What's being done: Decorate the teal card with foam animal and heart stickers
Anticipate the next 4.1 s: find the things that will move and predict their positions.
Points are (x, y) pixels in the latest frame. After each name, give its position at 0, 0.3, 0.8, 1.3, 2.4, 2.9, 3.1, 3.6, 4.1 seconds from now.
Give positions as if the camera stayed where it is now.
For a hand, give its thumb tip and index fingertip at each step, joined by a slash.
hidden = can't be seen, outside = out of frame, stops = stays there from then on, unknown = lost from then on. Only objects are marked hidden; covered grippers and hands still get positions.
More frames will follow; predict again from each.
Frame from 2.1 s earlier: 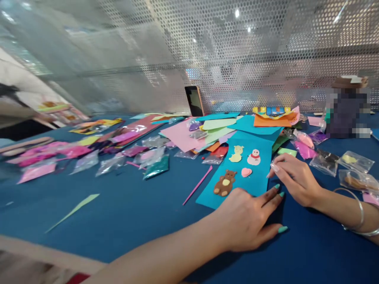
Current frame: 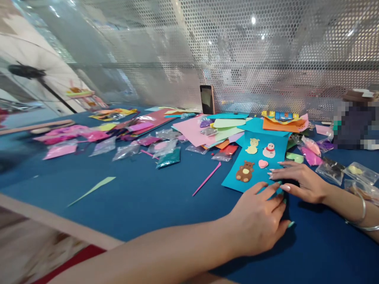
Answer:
left hand: (292, 224)/(286, 207) (296, 253)/(293, 218) (296, 253)/(292, 219) (292, 250)/(292, 220) (289, 236)/(297, 225) (283, 213)/(286, 215) (284, 214)/(291, 218) (294, 228)/(293, 229) (290, 229)/(292, 228)
right hand: (280, 189)/(269, 181) (278, 192)/(268, 181) (279, 191)/(269, 181) (278, 192)/(269, 181) (272, 194)/(269, 183) stops

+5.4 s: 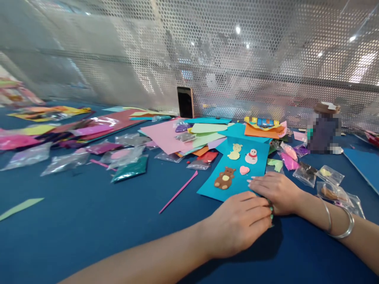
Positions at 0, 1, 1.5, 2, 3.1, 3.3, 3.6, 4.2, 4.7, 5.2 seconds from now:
left hand: (271, 220)/(270, 223) (267, 260)/(278, 246) (268, 264)/(274, 243) (270, 260)/(270, 242) (260, 242)/(265, 229) (261, 251)/(268, 228) (265, 259)/(265, 228) (267, 270)/(267, 223) (269, 270)/(268, 224) (268, 244)/(264, 225)

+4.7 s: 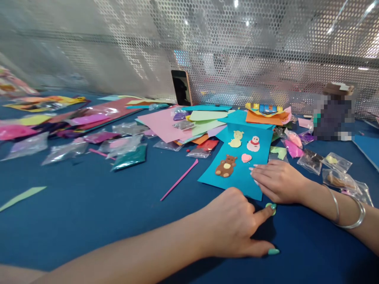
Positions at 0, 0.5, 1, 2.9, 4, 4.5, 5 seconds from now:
left hand: (272, 255)/(271, 211) (272, 232)/(267, 213) (268, 221)/(265, 208) (279, 219)/(268, 210) (281, 220)/(273, 213) (277, 210)/(272, 213) (278, 207)/(270, 213)

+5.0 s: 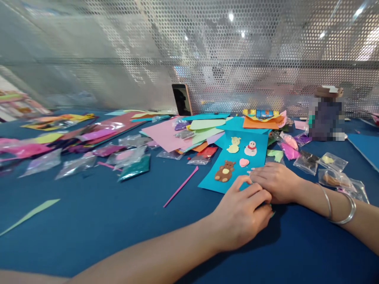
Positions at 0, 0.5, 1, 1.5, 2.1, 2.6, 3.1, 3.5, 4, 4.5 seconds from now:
small light green clay piece: hidden hidden hidden (265, 216) (264, 209) (263, 207) hidden hidden hidden hidden
left hand: (273, 208)/(266, 214) (274, 218)/(264, 208) (271, 205)/(262, 209) (264, 207)/(257, 215) (259, 202)/(256, 207) (259, 232)/(259, 219) (267, 248)/(275, 224) (268, 258)/(279, 235) (273, 269)/(280, 221) (273, 266)/(274, 231)

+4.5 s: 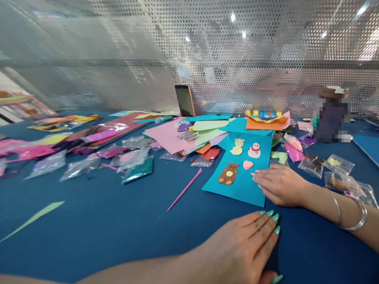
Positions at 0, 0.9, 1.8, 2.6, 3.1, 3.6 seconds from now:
left hand: (282, 276)/(282, 237) (272, 269)/(280, 239) (273, 262)/(277, 233) unknown
right hand: (261, 187)/(254, 183) (261, 188)/(254, 184) (260, 188)/(255, 184) (263, 232)/(250, 229) (252, 232)/(234, 239) (253, 219)/(231, 223)

